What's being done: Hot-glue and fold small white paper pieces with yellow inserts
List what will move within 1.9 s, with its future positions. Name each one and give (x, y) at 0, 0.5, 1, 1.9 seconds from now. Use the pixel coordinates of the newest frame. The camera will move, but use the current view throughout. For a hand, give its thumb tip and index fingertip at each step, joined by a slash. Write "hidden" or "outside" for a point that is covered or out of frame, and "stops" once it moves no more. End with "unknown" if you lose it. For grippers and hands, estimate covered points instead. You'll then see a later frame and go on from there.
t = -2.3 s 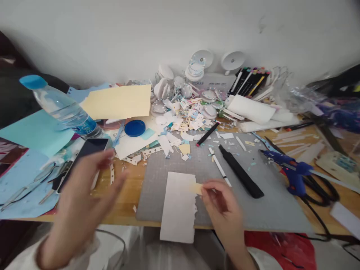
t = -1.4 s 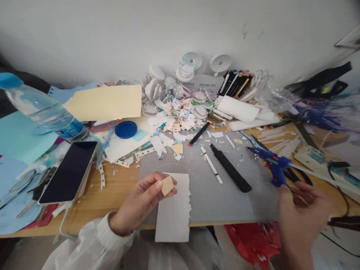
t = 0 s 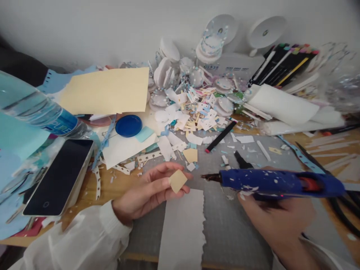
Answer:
small yellow paper insert: (178, 181) (176, 179) (178, 185) (181, 189)
blue hot glue gun: hidden (248, 180) (239, 182) (233, 187)
left hand: (170, 180)/(181, 166) (173, 185)/(181, 165) (175, 198)/(183, 172) (177, 203)/(185, 175)
right hand: (243, 180)/(249, 182) (232, 179)/(241, 196) (230, 183)/(233, 182) (227, 183)/(236, 185)

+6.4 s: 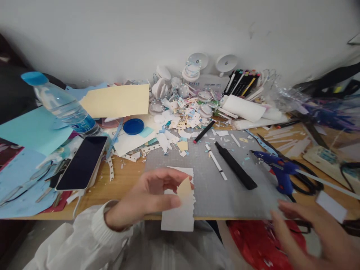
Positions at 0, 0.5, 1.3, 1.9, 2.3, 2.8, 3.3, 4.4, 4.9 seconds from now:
small yellow paper insert: (184, 190) (182, 187) (180, 172) (177, 172) (177, 173) (178, 173) (175, 173) (181, 175) (183, 183)
white paper sheet: (178, 211) (178, 211) (178, 191) (178, 191) (178, 190) (177, 189) (175, 187) (177, 195) (177, 193)
left hand: (182, 203)/(189, 180) (187, 194)/(183, 180) (169, 194)/(176, 186) (169, 194)/(174, 188) (170, 193)/(175, 187) (169, 193)/(173, 184) (169, 193)/(173, 183) (166, 200)/(177, 192) (166, 198)/(170, 194)
right hand: (270, 214)/(278, 205) (190, 195)/(184, 186) (185, 176)/(183, 168) (182, 175)/(180, 167) (182, 175)/(180, 168) (183, 177)/(180, 169) (184, 186)/(176, 174) (202, 197)/(192, 185) (228, 188)/(227, 188)

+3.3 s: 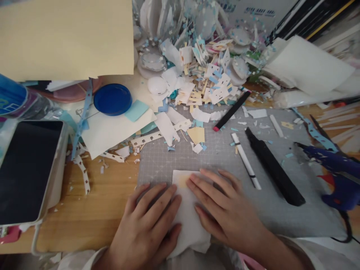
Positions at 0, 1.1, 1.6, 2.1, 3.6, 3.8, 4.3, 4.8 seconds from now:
small yellow paper insert: (185, 181) (196, 189) (199, 203) (198, 199) (206, 201) (204, 202) (206, 206) (203, 198)
white paper sheet: (189, 214) (194, 239) (195, 235) (187, 240) (184, 223) (184, 221) (184, 224) (181, 220)
left hand: (178, 216)/(183, 200) (175, 233)/(191, 219) (175, 231)/(178, 217) (171, 198)/(178, 193) (193, 183)/(194, 186) (190, 181)/(191, 185) (192, 190)/(190, 193) (187, 182)/(187, 185)
right hand: (199, 204)/(186, 184) (226, 221)/(213, 205) (283, 228)/(277, 223) (197, 195)/(194, 183) (201, 184)/(201, 189) (202, 189)/(202, 195) (198, 195)/(195, 187) (200, 197)/(199, 199)

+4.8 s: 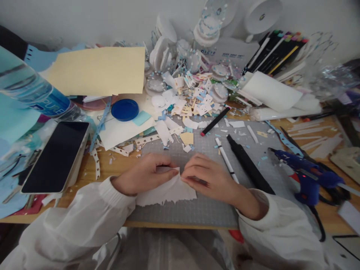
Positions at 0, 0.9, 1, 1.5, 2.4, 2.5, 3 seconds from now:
small yellow paper insert: (188, 184) (186, 179) (186, 179) (184, 183) (210, 205) (214, 210) (204, 199)
white paper sheet: (168, 191) (162, 166) (161, 166) (159, 166) (157, 163) (167, 164) (151, 129)
small torn white paper piece: hidden hidden hidden (185, 187) (208, 250) (213, 214) (203, 206)
left hand: (176, 170)/(177, 174) (171, 187)/(179, 168) (170, 188)/(179, 169) (170, 190)/(178, 170) (169, 188)/(178, 171) (160, 176)/(171, 169) (152, 129)/(145, 104)
right hand: (184, 179)/(184, 182) (182, 172)/(183, 170) (182, 171)/(184, 171) (184, 175)/(185, 180) (208, 244)/(209, 245) (212, 204)/(211, 196) (202, 194)/(205, 174)

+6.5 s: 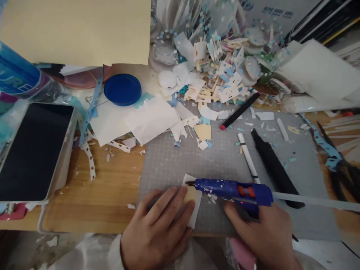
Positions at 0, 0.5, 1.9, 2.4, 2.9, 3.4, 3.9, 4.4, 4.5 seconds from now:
blue hot glue gun: (235, 193) (236, 193) (264, 210) outside (359, 196) stops
left hand: (190, 226)/(194, 205) (189, 226)/(194, 205) (188, 224)/(194, 205) (188, 229)/(196, 209) (188, 229)/(195, 212) stops
right hand: (230, 197)/(237, 189) (231, 198)/(236, 190) (261, 211)/(262, 203) (339, 203)/outside (312, 230)/(325, 230) (205, 191)/(197, 186) (203, 183)/(202, 190) (205, 181)/(199, 189) (205, 181)/(200, 189)

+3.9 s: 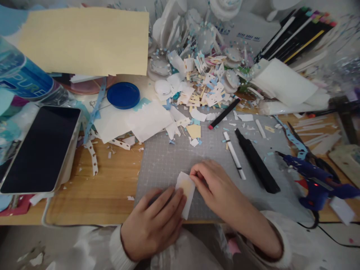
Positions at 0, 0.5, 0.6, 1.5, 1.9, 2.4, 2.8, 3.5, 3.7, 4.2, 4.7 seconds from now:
small yellow paper insert: (186, 187) (186, 187) (186, 187) (189, 197) (208, 223) (208, 220) (198, 222) (195, 213) hidden hidden hidden
small torn white paper piece: (185, 194) (185, 194) (185, 194) (185, 199) (204, 230) (202, 228) (193, 229) (189, 215) (195, 224) (192, 213) (185, 223)
left hand: (181, 217)/(188, 200) (181, 217)/(187, 200) (181, 217)/(187, 200) (187, 202)/(187, 197) (210, 226)/(204, 226) (206, 220)/(198, 226) (205, 219)/(198, 226) (201, 212)/(200, 204) (198, 208)/(199, 211) (202, 215)/(208, 218) (209, 219)/(220, 227)
right hand: (195, 175)/(194, 181) (197, 173)/(192, 180) (197, 173)/(192, 180) (201, 182)/(201, 190) (209, 190)/(206, 202) (214, 195)/(217, 217) (208, 201)/(218, 221) (203, 210)/(209, 220) (201, 212)/(207, 218) (206, 208)/(209, 212) (204, 216)/(204, 219)

